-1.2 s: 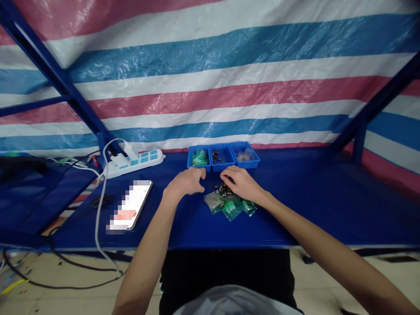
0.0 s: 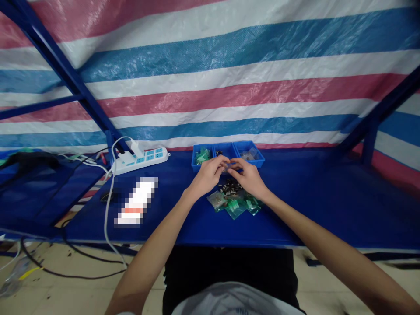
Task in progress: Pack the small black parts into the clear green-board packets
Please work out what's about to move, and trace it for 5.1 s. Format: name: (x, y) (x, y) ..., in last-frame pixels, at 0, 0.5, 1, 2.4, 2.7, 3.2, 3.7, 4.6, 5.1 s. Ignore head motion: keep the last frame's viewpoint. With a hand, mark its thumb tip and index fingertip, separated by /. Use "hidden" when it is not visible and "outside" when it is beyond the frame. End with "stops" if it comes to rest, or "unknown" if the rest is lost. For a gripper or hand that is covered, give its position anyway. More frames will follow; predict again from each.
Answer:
small clear plastic packet: (228, 166) (228, 163) (227, 164) (231, 165) (230, 165) (229, 166) (231, 164) (241, 153) (253, 153)
left hand: (222, 167)/(230, 164) (224, 167)/(228, 160) (225, 171)/(229, 160) (229, 171)/(228, 169) (231, 171)/(225, 168) (226, 166)/(226, 166) (232, 177)/(230, 172) (227, 169)/(229, 163) (224, 176)/(226, 174)
right hand: (229, 170)/(227, 165) (229, 170)/(230, 163) (231, 168)/(232, 164) (232, 164)/(233, 171) (233, 164)/(230, 165) (232, 167)/(229, 170) (233, 167)/(232, 172) (244, 154)/(243, 155) (240, 166)/(237, 165)

